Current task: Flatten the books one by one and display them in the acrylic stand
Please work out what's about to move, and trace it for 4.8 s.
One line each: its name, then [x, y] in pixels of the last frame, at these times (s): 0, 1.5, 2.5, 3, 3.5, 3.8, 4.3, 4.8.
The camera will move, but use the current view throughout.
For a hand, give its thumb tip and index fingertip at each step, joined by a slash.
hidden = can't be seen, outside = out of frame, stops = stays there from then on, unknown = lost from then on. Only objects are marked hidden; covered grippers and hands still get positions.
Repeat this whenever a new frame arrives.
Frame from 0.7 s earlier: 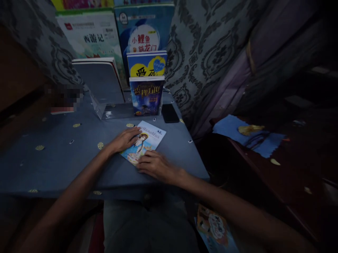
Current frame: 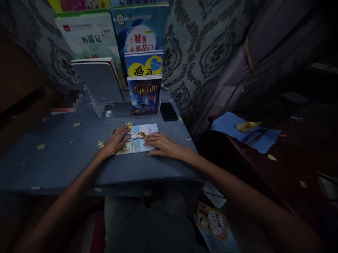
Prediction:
light blue book with a girl in a hat on the cover: [137, 138] [141, 138] [142, 140] stops
left hand: [130, 135]/[131, 129] [132, 134]/[133, 127] [130, 135]/[132, 135] [133, 130]/[136, 126] [134, 131]/[137, 124] [134, 132]/[136, 124] [134, 132]/[135, 125] [133, 131]/[134, 126]
right hand: [146, 155]/[141, 146] [158, 153]/[153, 149] [158, 126]/[152, 126] [139, 135]/[140, 126] [147, 127]/[150, 120] [147, 129]/[150, 121] [148, 128]/[151, 121] [147, 141]/[150, 132]

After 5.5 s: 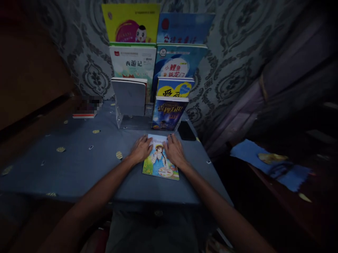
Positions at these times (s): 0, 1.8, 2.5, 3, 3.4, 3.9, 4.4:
light blue book with a girl in a hat on the cover: [160, 156] [159, 150] [151, 141] [147, 138] [143, 138] [133, 138] [131, 135]
left hand: [151, 145]/[152, 139] [147, 134]/[145, 134] [139, 125]/[140, 128] [133, 121]/[136, 125] [132, 137]/[132, 134] [121, 139]/[121, 139] unknown
right hand: [164, 143]/[167, 137] [170, 130]/[168, 134] [162, 135]/[156, 137] [157, 140]/[153, 141] [156, 141]/[150, 137] [148, 140]/[145, 144] [145, 137]/[145, 142]

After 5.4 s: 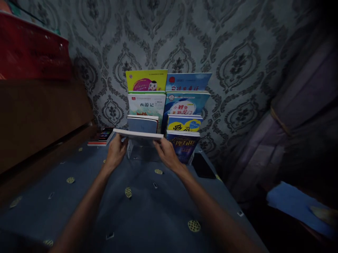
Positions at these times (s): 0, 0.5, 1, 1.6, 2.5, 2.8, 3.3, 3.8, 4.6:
light blue book with a girl in a hat on the cover: [139, 138] [142, 126] [142, 126] [144, 126] [144, 127] [143, 129] stops
right hand: [154, 141]/[152, 144] [154, 131]/[151, 129] [153, 131]/[153, 131] [154, 133]/[154, 125] [155, 134]/[153, 125] [154, 135]/[153, 126] [154, 134]/[155, 124] [153, 134]/[155, 123] [154, 133]/[155, 121]

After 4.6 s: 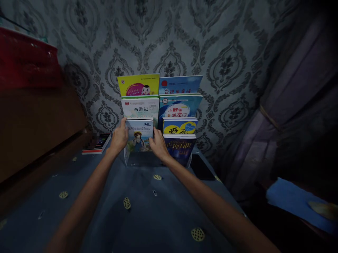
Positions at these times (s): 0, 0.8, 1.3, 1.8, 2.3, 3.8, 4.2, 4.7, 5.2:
left hand: [127, 128]/[126, 118] [126, 126]/[126, 119] [127, 134]/[126, 133] [127, 134]/[128, 136] [126, 139]/[128, 136] [128, 187]/[134, 182] [124, 191]/[128, 188] [123, 190]/[128, 190] [122, 190]/[128, 187]
right hand: [150, 137]/[150, 125] [151, 134]/[150, 119] [149, 137]/[149, 125] [149, 137]/[150, 125] [149, 144]/[154, 130] [144, 203]/[134, 195] [145, 202]/[136, 196] [144, 202]/[134, 196] [143, 205]/[133, 199]

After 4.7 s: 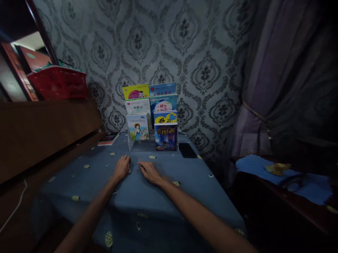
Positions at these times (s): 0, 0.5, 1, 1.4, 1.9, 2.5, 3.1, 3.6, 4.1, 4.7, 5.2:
left hand: [128, 162]/[131, 163] [127, 161]/[131, 161] [129, 120]/[132, 112] [132, 121]/[134, 114] [131, 121]/[133, 114] [127, 118]/[129, 115] [128, 122]/[129, 114] [130, 126]/[131, 124] [130, 128]/[132, 125] [114, 141]/[112, 138] [116, 141]/[113, 138]
right hand: [141, 167]/[135, 164] [140, 168]/[134, 165] [140, 170]/[135, 167] [141, 169]/[135, 166] [143, 157]/[137, 154] [145, 122]/[142, 114] [144, 121]/[142, 112] [146, 125]/[149, 114] [146, 125]/[149, 114] [135, 163]/[134, 154] [136, 163]/[132, 154]

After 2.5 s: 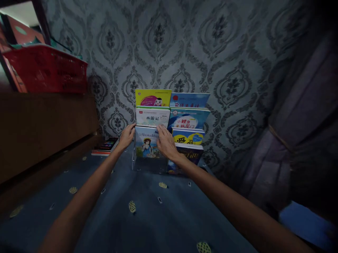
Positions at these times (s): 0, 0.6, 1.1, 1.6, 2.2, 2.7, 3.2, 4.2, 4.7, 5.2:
glossy black book with colorful cover art: [105, 146] [105, 146] [105, 146] [105, 146] [105, 146] [107, 146] [105, 148] [105, 155] [110, 176] [113, 186]
left hand: [134, 128]/[137, 124] [134, 134]/[138, 123] [136, 138]/[138, 136] [136, 141]/[139, 137] [112, 151]/[109, 147] [114, 150]/[111, 146] [112, 152]/[108, 149] [109, 160]/[104, 164] [118, 179]/[113, 185] [113, 176]/[110, 172]
right hand: [158, 138]/[156, 126] [158, 137]/[157, 124] [158, 141]/[163, 127] [158, 141]/[164, 127] [140, 195]/[138, 179] [141, 196]/[136, 179] [141, 198]/[135, 183] [138, 197]/[133, 195] [139, 196]/[133, 191] [140, 194]/[132, 188]

